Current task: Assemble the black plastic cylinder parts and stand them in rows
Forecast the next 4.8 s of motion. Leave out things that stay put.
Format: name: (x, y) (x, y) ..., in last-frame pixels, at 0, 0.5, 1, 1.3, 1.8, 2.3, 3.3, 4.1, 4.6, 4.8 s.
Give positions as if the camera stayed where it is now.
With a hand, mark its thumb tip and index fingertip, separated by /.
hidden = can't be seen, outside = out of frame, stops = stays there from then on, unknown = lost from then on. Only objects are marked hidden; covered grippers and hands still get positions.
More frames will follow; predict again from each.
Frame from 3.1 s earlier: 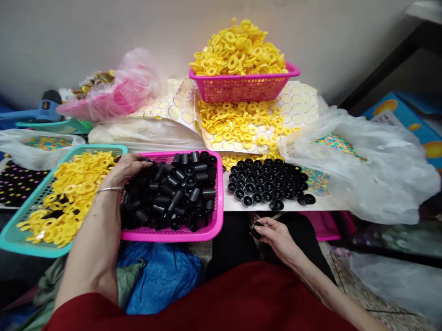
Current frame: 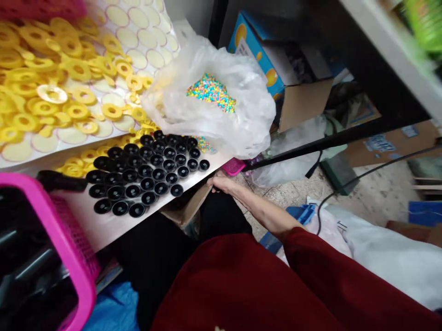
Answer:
small brown cardboard box: (188, 204) (182, 199) (200, 217) stops
black plastic cylinder: hidden hidden (212, 267) (212, 227) (203, 224) (199, 219) hidden (177, 188) (170, 190) (170, 186)
black plastic cylinder: hidden hidden hidden (244, 254) (223, 233) (217, 226) (211, 218) (209, 167) hidden hidden
right hand: (206, 185)/(210, 182) (214, 180)/(219, 190) (230, 262)/(230, 224) (232, 258)/(236, 250) (215, 237)/(216, 230) (211, 229)/(209, 221) (211, 222)/(203, 210) (203, 172)/(208, 165) (196, 176)/(209, 165) (195, 177)/(210, 171)

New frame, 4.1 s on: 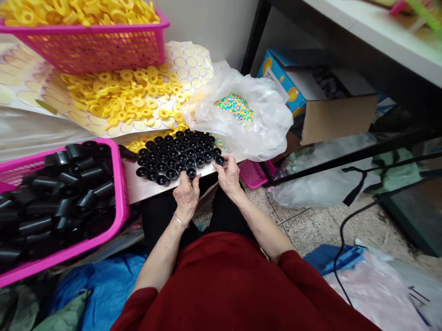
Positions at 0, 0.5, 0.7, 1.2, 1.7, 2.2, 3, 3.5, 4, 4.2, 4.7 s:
small brown cardboard box: (206, 200) (206, 200) (206, 200) (206, 200) (206, 200) (206, 200) (194, 195) (192, 198) stops
black plastic cylinder: (191, 173) (186, 174) (187, 171) (185, 170) (183, 168) hidden hidden hidden hidden hidden hidden
black plastic cylinder: hidden hidden hidden hidden hidden hidden (7, 195) (35, 196) (116, 203) (125, 206) (66, 220)
left hand: (198, 176)/(190, 176) (192, 176)/(185, 175) (188, 176)/(185, 175) (173, 178)/(141, 171) (173, 176)/(142, 166) (124, 219)/(94, 215) (33, 189)/(33, 188) (5, 189)/(33, 189) (127, 208)/(101, 180) (136, 209)/(119, 184) (83, 217)/(77, 209)
right hand: (215, 164)/(220, 159) (209, 166)/(221, 159) (207, 167)/(220, 163) (180, 176)/(191, 175) (179, 173)/(189, 172) (189, 192)/(196, 190) (197, 199)/(204, 202) (179, 198)/(188, 201) (110, 217)/(119, 195) (123, 220)/(127, 198) (154, 210)/(160, 203)

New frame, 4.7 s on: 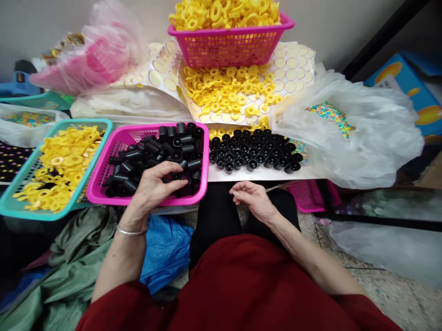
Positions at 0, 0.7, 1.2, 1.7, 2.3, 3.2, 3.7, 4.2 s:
left hand: (185, 178)/(181, 170) (147, 163)/(155, 159) (158, 163)/(168, 157) (174, 164)/(173, 160) (152, 154)/(156, 147) (104, 165)/(105, 163) (116, 160)/(117, 160) unknown
right hand: (232, 193)/(233, 189) (241, 199)/(243, 198) (241, 202)/(243, 201) (241, 203)/(244, 201) (245, 203)/(247, 203) (206, 192)/(210, 182) (196, 185)/(201, 174) (183, 169)/(175, 168)

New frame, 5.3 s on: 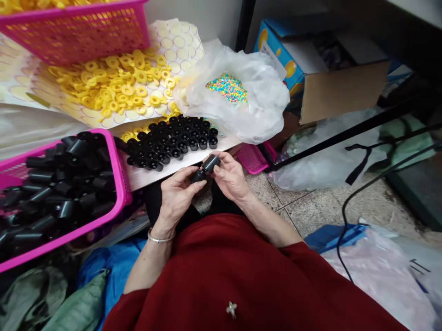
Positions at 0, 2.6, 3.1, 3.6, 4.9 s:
black plastic cylinder: hidden outside (134, 208) (149, 195) (180, 186)
left hand: (207, 183)/(199, 169) outside (123, 210)/(128, 203) (33, 192)/(19, 200) (170, 196)/(165, 184)
right hand: (213, 168)/(213, 155) (175, 185)/(181, 185) (131, 218)/(120, 210) (143, 209)/(149, 194) (178, 194)/(173, 183)

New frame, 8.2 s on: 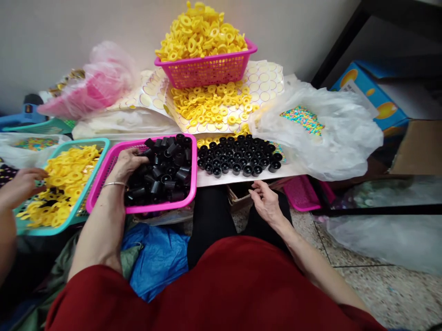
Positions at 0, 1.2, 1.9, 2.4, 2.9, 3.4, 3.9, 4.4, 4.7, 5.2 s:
black plastic cylinder: hidden (265, 207) (271, 206) (256, 197) (260, 199) hidden hidden hidden hidden hidden
black plastic cylinder: hidden (271, 202) (286, 208) (277, 214) (263, 229) (262, 229) (260, 225) (276, 207) stops
black plastic cylinder: hidden (257, 223) (264, 223) (254, 211) (255, 212) (255, 213) (259, 205) (261, 211) (258, 208) (258, 208)
left hand: (149, 161)/(145, 156) (270, 212)/(264, 202) (283, 213)/(272, 206) (257, 186)/(256, 197) (269, 200)/(258, 194) (187, 170)/(171, 168) (263, 210)/(256, 200) (268, 220)/(264, 206) (266, 216)/(262, 204) (267, 216)/(259, 205)
right hand: (251, 190)/(251, 183) (279, 202)/(276, 200) (291, 206)/(287, 202) (285, 216)/(281, 208) (262, 215)/(258, 218) (260, 217)/(249, 209) (267, 210)/(257, 212) (282, 199)/(276, 201) (282, 199)/(277, 203) (277, 202)/(273, 203)

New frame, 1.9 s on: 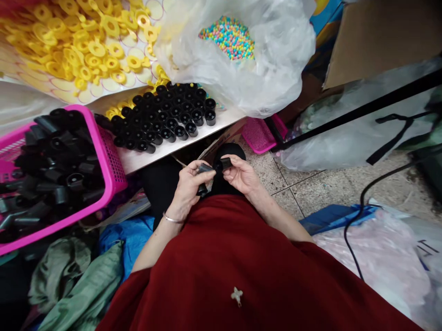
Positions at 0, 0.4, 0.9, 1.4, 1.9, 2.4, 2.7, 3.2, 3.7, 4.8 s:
black plastic cylinder: (205, 169) (194, 164) (189, 167) hidden hidden hidden hidden hidden hidden hidden
black plastic cylinder: (225, 164) (212, 175) (203, 195) (198, 197) (192, 195) (201, 171) (202, 171) (200, 172) (203, 167) hidden
black plastic cylinder: (202, 189) (196, 178) (192, 181) (188, 183) (186, 175) (193, 180) (190, 177) (190, 178) (196, 175) hidden
left hand: (217, 172)/(209, 168) (191, 151)/(194, 163) (197, 164)/(189, 162) (85, 164)/(53, 170) (189, 179)/(184, 169) (201, 186)/(196, 172) (199, 183)/(195, 170) (199, 183)/(193, 173) (202, 182)/(196, 167) (197, 171)/(187, 153)
right hand: (229, 160)/(225, 158) (218, 175)/(217, 167) (197, 183)/(198, 186) (189, 187)/(184, 181) (191, 178)/(190, 182) (201, 161)/(203, 164) (203, 161)/(204, 165) (201, 165)/(202, 167) (199, 169)/(195, 164) (208, 142)/(212, 136)

